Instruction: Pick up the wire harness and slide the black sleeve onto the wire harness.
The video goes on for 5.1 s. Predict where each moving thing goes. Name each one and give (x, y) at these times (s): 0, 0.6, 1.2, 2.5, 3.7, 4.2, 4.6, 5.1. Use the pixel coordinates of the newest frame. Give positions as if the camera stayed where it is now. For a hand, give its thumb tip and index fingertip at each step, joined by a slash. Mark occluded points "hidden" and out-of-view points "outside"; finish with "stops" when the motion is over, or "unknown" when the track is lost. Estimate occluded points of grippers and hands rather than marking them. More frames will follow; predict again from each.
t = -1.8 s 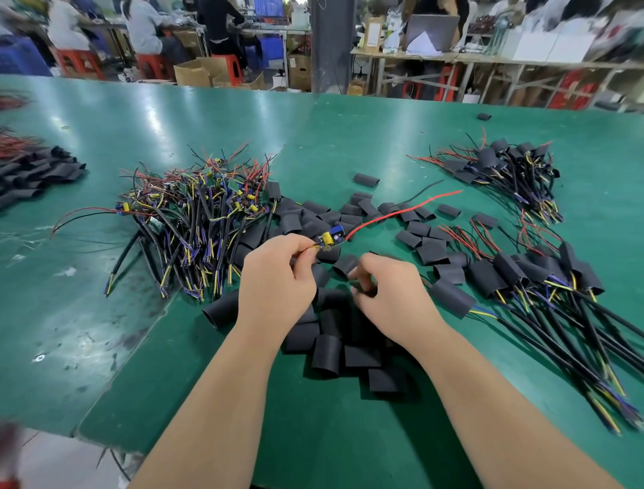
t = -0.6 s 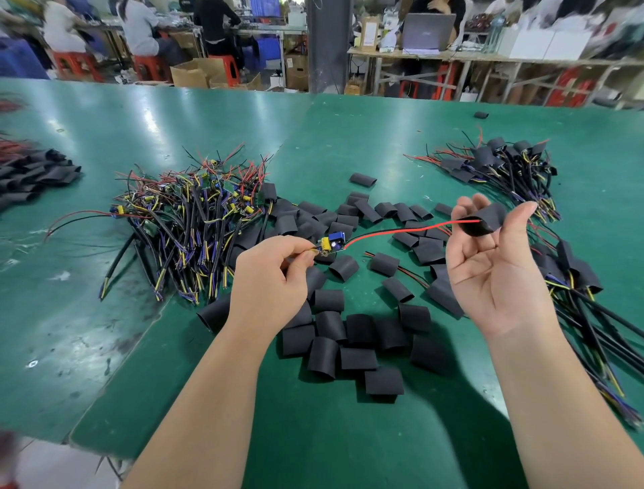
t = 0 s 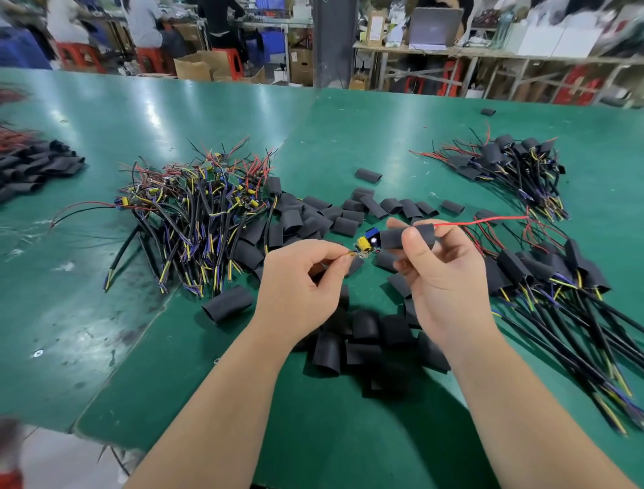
wire harness with small circuit board: (367, 242) (380, 255) (386, 243) (501, 256) stops
black sleeve: (406, 237) (393, 249) (391, 242) (501, 256) stops
wire harness with small circuit board: hidden hidden hidden hidden (333, 243) (283, 208) (315, 224) (331, 235)
left hand: (344, 254)/(351, 256) (350, 259)/(358, 261) (364, 260)/(336, 220) (265, 212)/(276, 216) (345, 247)/(350, 271) (284, 224)/(282, 209) (298, 233)/(302, 201) (316, 245)/(324, 222)
right hand: (408, 235)/(413, 229) (399, 241)/(393, 237) (385, 246)/(398, 206) (393, 251)/(383, 242) (350, 309)/(316, 305) (313, 235)/(314, 219) (331, 262)/(299, 236) (407, 205)/(414, 207)

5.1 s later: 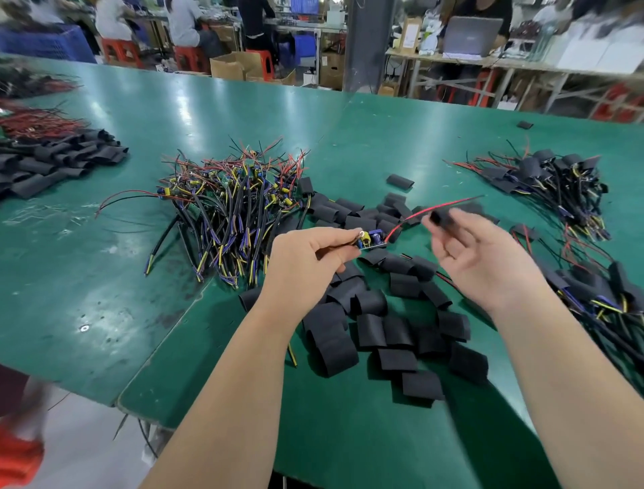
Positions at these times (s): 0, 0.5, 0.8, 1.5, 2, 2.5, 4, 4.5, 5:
wire harness with small circuit board: (370, 239) (378, 248) (382, 252) (386, 254) (392, 258) (402, 255) (386, 255) (394, 258) (391, 259)
black sleeve: (450, 215) (495, 219) (506, 216) (428, 248) (409, 254) (415, 251) (407, 251) (404, 256) (399, 258)
left hand: (354, 247)/(364, 225) (361, 256)/(375, 235) (365, 259)/(379, 238) (371, 261)/(370, 256) (376, 272)/(380, 269) (380, 259)/(388, 258) (368, 264)/(370, 259) (378, 266)/(366, 265) (373, 266)/(373, 263)
right hand: (447, 214)/(454, 216) (508, 226)/(489, 223) (521, 222)/(505, 221) (421, 256)/(425, 229) (411, 260)/(404, 237) (417, 257)/(409, 236) (407, 264)/(407, 236) (406, 261)/(401, 246) (385, 271)/(396, 242)

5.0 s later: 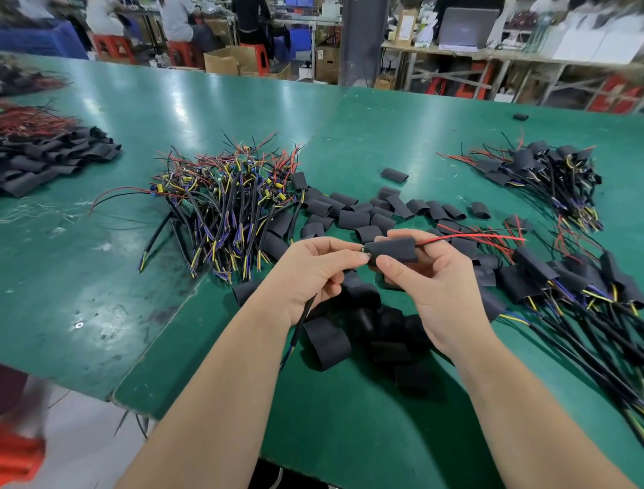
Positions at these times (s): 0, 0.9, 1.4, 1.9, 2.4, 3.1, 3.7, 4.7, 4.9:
wire harness with small circuit board: (382, 251) (384, 246) (427, 225) hidden hidden hidden hidden hidden hidden
black sleeve: (390, 250) (390, 245) (433, 223) hidden hidden hidden hidden hidden hidden
wire harness with small circuit board: hidden hidden hidden hidden (263, 180) (458, 231) (407, 254) (363, 210) (368, 214)
left hand: (365, 259)/(365, 256) (360, 249)/(361, 251) (361, 225)/(359, 238) (263, 233)/(255, 223) (260, 205)/(266, 224) (309, 222)/(321, 234) (385, 259)/(385, 272) (337, 217)/(341, 223) (341, 219)/(342, 225)
right hand: (377, 263)/(386, 235) (398, 253)/(388, 228) (426, 228)/(424, 220) (539, 248)/(544, 224) (494, 247)/(480, 239) (472, 223)/(466, 212) (410, 278)/(405, 229) (374, 236)/(370, 230) (372, 233)/(370, 225)

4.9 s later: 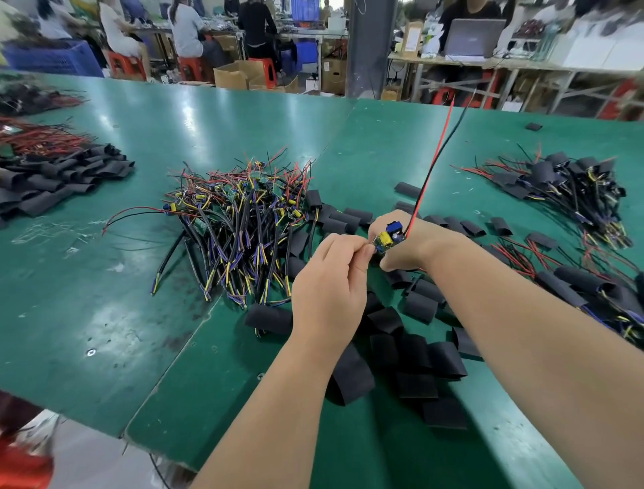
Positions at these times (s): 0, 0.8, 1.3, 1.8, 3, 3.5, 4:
wire harness with small circuit board: (389, 237) (412, 292) (412, 295) (417, 274) (442, 276) (503, 233) hidden
black sleeve: hidden (557, 243) (566, 242) (467, 270) (450, 276) (508, 232) hidden
left hand: (361, 243)/(362, 248) (388, 281)/(388, 287) (389, 282)/(388, 289) (391, 267)/(390, 276) (406, 270)/(410, 260) (368, 245)/(359, 239) (272, 249)/(246, 245)
right hand: (390, 252)/(389, 245) (587, 238)/(561, 241) (613, 227)/(555, 219) (469, 279)/(469, 259) (448, 289)/(448, 264) (506, 241)/(503, 236) (583, 260)/(585, 234)

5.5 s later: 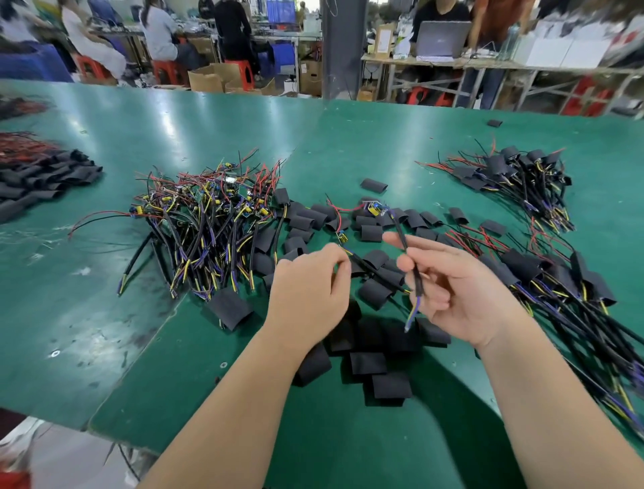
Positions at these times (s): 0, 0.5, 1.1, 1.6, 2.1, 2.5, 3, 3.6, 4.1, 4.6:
wire harness with small circuit board: (376, 209) (401, 208) (421, 179) (363, 184) (301, 218) (301, 224) (315, 227) (330, 236) (362, 249) (351, 245)
wire harness with small circuit board: (347, 252) (342, 234) (226, 178) hidden hidden hidden hidden hidden hidden hidden
black sleeve: hidden hidden hidden hidden hidden hidden (454, 220) (458, 227) (407, 239) (389, 248)
left hand: (345, 259)/(344, 268) (362, 253)/(354, 258) (232, 185)/(219, 177) (370, 202)/(383, 204) (274, 241)/(285, 200) (271, 253)/(289, 210) (281, 248)/(303, 211) (291, 253)/(316, 218) (316, 263)/(345, 229) (325, 255)/(340, 224)
right hand: (407, 258)/(381, 239) (434, 258)/(404, 238) (451, 243)/(422, 216) (367, 293)/(344, 276) (382, 223)/(380, 216) (385, 233)/(383, 221) (466, 225)/(465, 222) (466, 228)/(447, 228) (414, 245)/(421, 237) (387, 255)/(403, 239)

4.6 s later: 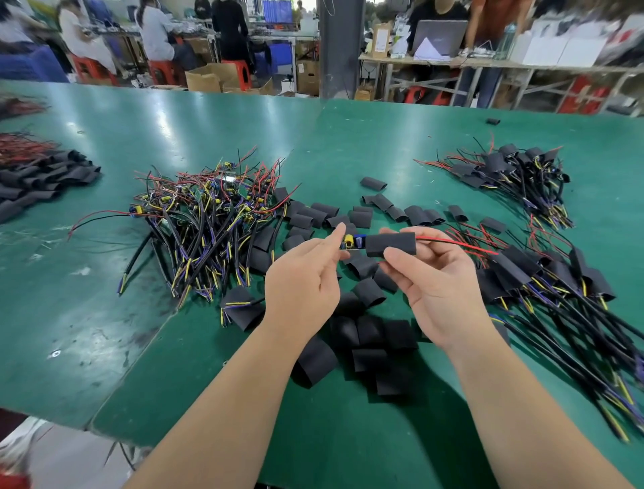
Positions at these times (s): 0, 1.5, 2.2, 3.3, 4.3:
wire harness with small circuit board: (352, 242) (378, 251) (527, 204) (531, 261) (531, 261)
black sleeve: (390, 244) (386, 249) (527, 204) (531, 261) (531, 261)
left hand: (326, 253)/(340, 221) (355, 258)/(349, 255) (234, 240)/(223, 234) (348, 253)/(352, 238) (354, 259)/(352, 254)
right hand: (388, 252)/(404, 236) (383, 254)/(381, 232) (526, 210)/(519, 195) (380, 258)/(376, 243) (386, 239)/(388, 260)

